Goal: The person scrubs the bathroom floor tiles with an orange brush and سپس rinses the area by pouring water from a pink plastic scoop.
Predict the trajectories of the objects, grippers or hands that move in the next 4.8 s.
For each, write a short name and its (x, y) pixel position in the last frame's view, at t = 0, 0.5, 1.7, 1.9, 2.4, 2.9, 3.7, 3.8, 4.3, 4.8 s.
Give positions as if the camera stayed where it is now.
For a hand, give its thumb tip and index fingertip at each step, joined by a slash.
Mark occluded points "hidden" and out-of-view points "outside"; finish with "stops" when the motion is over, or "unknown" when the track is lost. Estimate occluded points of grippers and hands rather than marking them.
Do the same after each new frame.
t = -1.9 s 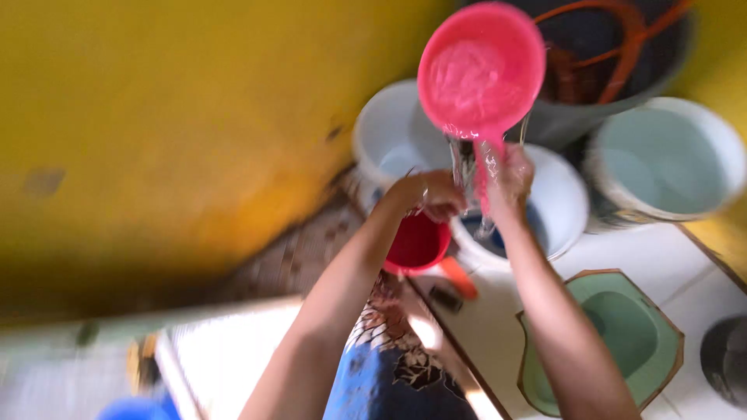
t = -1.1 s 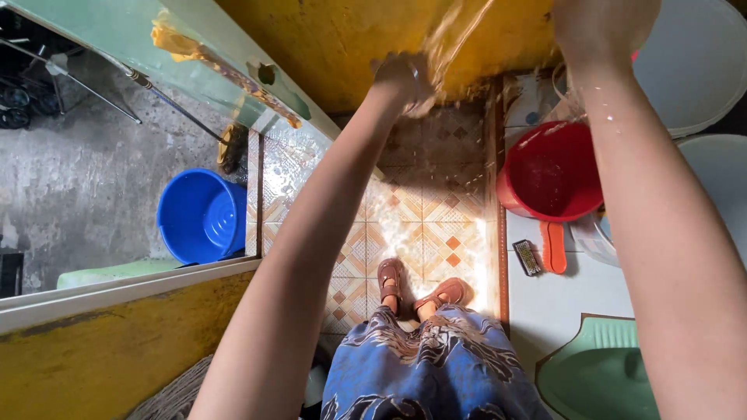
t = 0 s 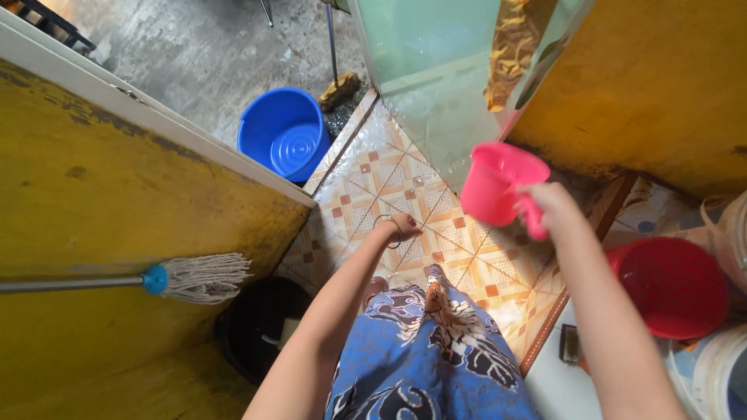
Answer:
pink plastic water scoop: (502, 184) (489, 279) outside outside outside outside outside outside outside (622, 239)
left hand: (423, 234)/(415, 229) (401, 247)/(396, 243) (600, 241)/(596, 233) (688, 259)/(687, 253) outside outside outside outside (629, 370)/(620, 365) (530, 226)/(531, 224)
right hand: (517, 194)/(514, 198) (499, 274)/(492, 283) outside outside outside outside outside outside (746, 419)/outside (581, 283)/(608, 298)

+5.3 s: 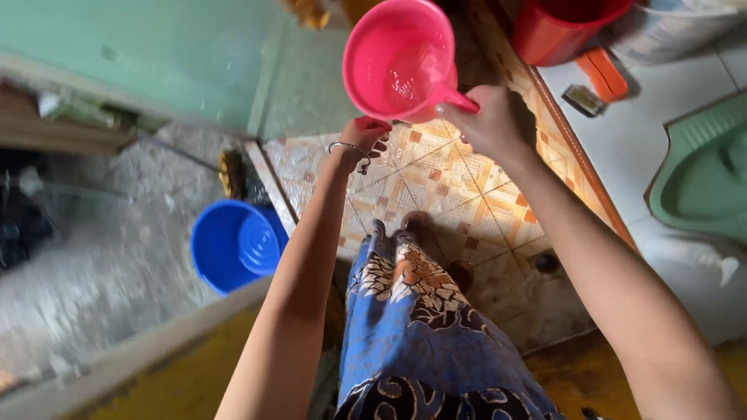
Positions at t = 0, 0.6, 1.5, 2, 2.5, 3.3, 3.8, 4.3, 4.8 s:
pink plastic water scoop: (400, 62) (290, 133) (459, 135) (581, 148) outside outside outside outside outside
left hand: (385, 128)/(389, 128) (289, 197)/(290, 193) (359, 189)/(358, 180) (501, 195)/(497, 197) (577, 204)/(577, 197) (545, 10)/(537, 7) outside outside outside
right hand: (437, 106)/(456, 120) (316, 138)/(324, 144) (481, 170)/(487, 165) (651, 244)/(650, 238) outside outside outside outside outside

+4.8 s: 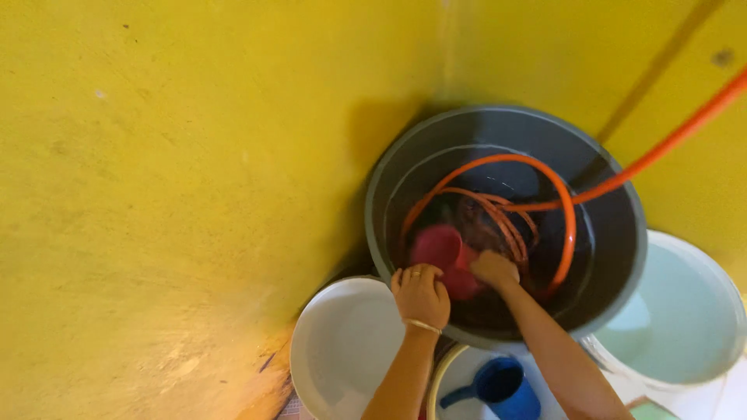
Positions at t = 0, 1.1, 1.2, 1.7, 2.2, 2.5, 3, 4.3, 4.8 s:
pink plastic water scoop: (444, 257) outside outside outside outside outside outside outside outside
left hand: (436, 280)/(438, 273) outside outside outside outside outside outside outside outside
right hand: (468, 260)/(475, 269) outside outside outside outside outside outside outside outside

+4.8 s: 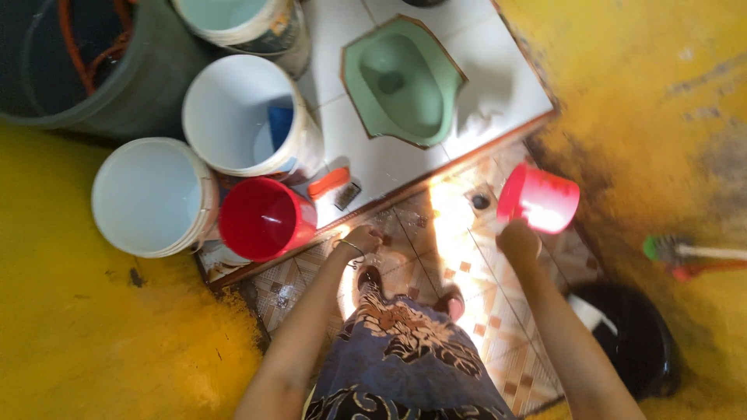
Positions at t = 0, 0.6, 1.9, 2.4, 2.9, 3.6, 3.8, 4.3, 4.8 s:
pink plastic water scoop: (538, 199) (372, 121) (167, 76) (71, 65) (112, 9) (424, 173) (457, 205) (411, 265) (425, 236)
left hand: (378, 240)/(381, 241) (316, 214)/(316, 214) (93, 86)/(92, 83) (110, 89)/(109, 89) (197, 123)/(190, 112) (310, 186)/(309, 177) (335, 213)/(332, 204) (330, 296)/(324, 285) (318, 329)/(314, 319)
right hand: (509, 230)/(515, 224) (390, 170)/(393, 166) (162, 95)/(170, 87) (111, 66)/(128, 72) (185, 55)/(193, 55) (450, 220)/(452, 221) (490, 247)/(494, 250) (435, 285)/(441, 284) (421, 244)/(432, 252)

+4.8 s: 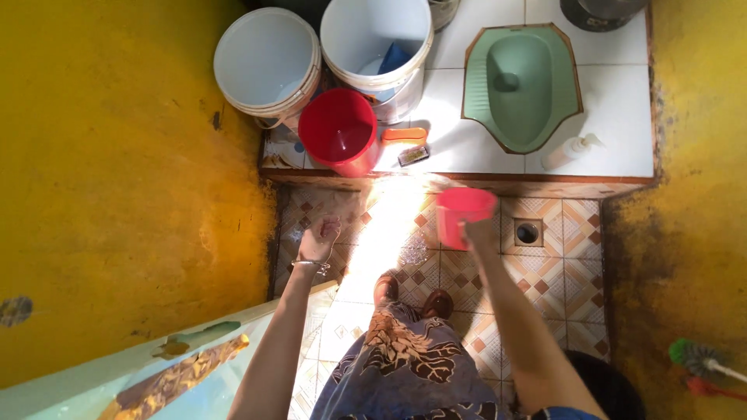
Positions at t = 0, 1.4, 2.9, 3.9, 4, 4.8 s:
pink plastic water scoop: (465, 215) (574, 254) (613, 300) (527, 171) (543, 174) (506, 191)
left hand: (336, 231)/(336, 222) (406, 231)/(408, 222) (429, 233)/(429, 226) (447, 196)/(443, 205) (448, 196)/(441, 211) (403, 261)/(391, 246)
right hand: (458, 219)/(463, 232) (555, 265)/(549, 277) (602, 304)/(598, 305) (522, 280)/(531, 265) (530, 274)/(542, 259) (545, 260)/(546, 242)

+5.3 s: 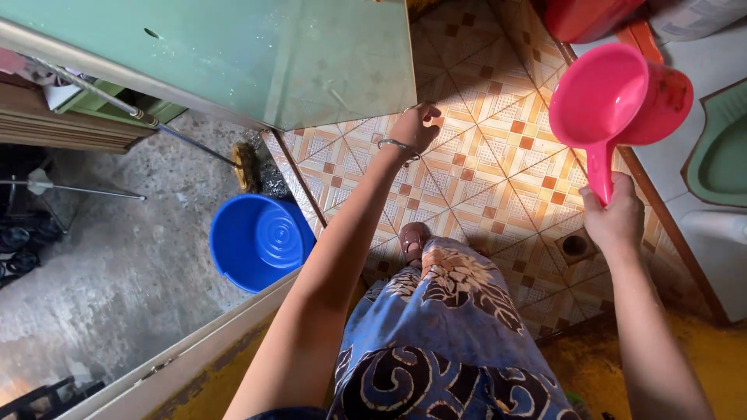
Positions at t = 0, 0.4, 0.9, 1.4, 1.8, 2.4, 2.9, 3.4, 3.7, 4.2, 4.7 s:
pink plastic water scoop: (617, 98) (635, 75) outside outside outside outside outside outside outside outside outside
left hand: (437, 129)/(436, 114) (439, 124)/(437, 106) (528, 67)/(527, 53) outside outside outside outside outside outside (726, 135)/(703, 130) (742, 159)/(746, 158)
right hand: (584, 191)/(605, 179) (590, 170)/(611, 158) outside outside outside outside outside outside outside outside outside

